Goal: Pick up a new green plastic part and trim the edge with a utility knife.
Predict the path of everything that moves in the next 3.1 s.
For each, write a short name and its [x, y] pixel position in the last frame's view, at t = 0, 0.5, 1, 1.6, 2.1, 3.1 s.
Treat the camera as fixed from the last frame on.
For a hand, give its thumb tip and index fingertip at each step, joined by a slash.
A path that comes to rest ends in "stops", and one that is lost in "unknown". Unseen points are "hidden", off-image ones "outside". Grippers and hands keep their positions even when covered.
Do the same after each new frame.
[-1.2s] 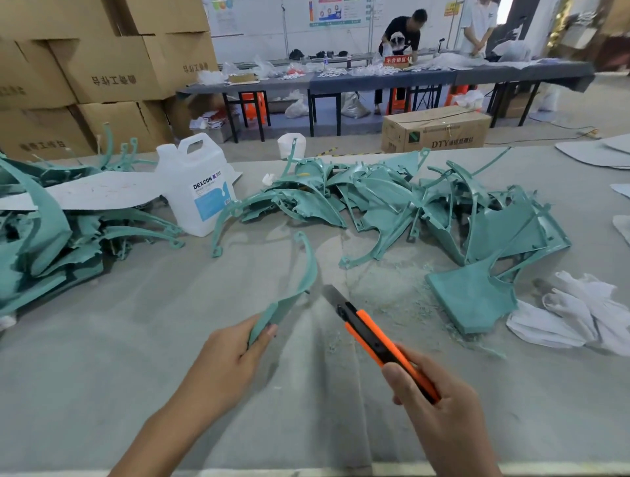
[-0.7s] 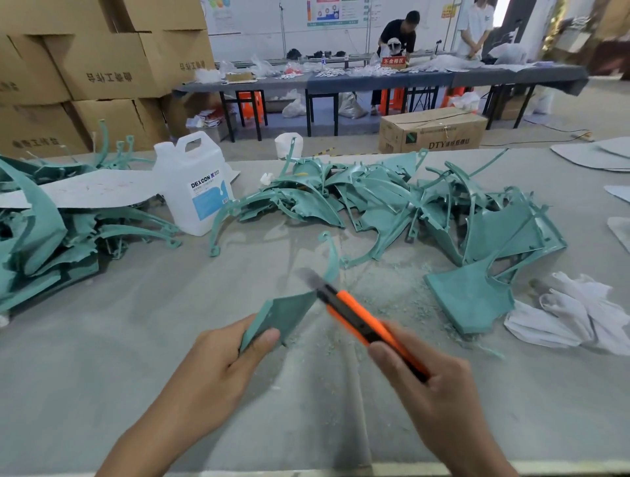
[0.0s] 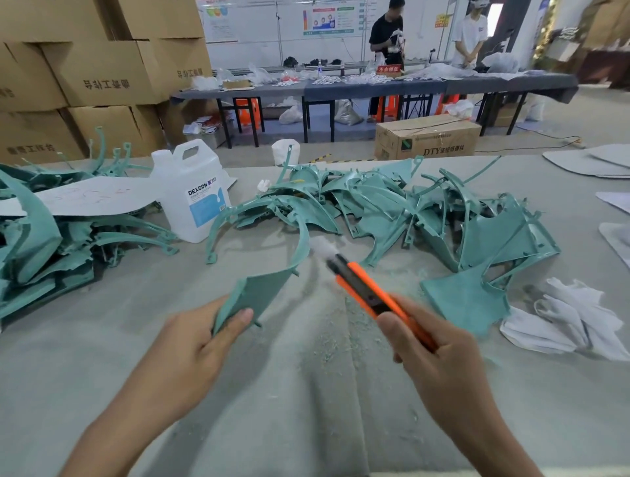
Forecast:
green plastic part: [258, 292] [255, 296] [255, 323] [314, 336] [291, 268] [329, 273]
orange and black utility knife: [374, 297] [366, 299] [432, 257] [376, 269] [377, 293] [367, 307]
left hand: [252, 312]/[244, 341] [255, 330]/[255, 346] [216, 305]/[247, 301] [299, 345]/[302, 323] [300, 302]/[309, 276] [323, 297]/[326, 290]
right hand: [382, 325]/[377, 298] [383, 334]/[370, 296] [446, 274]/[434, 293] [386, 286]/[379, 289] [377, 320]/[360, 316] [363, 327]/[352, 308]

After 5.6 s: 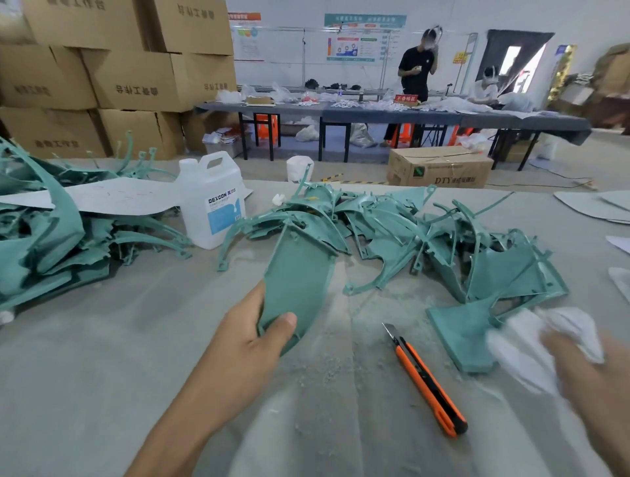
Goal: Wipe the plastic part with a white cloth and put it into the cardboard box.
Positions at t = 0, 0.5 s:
green plastic part: [295, 283] [354, 283]
white cloth: [541, 346] [405, 259]
left hand: [294, 311]/[306, 303] [336, 343]/[377, 319]
right hand: [527, 320]/[530, 313] [393, 277]/[402, 226]

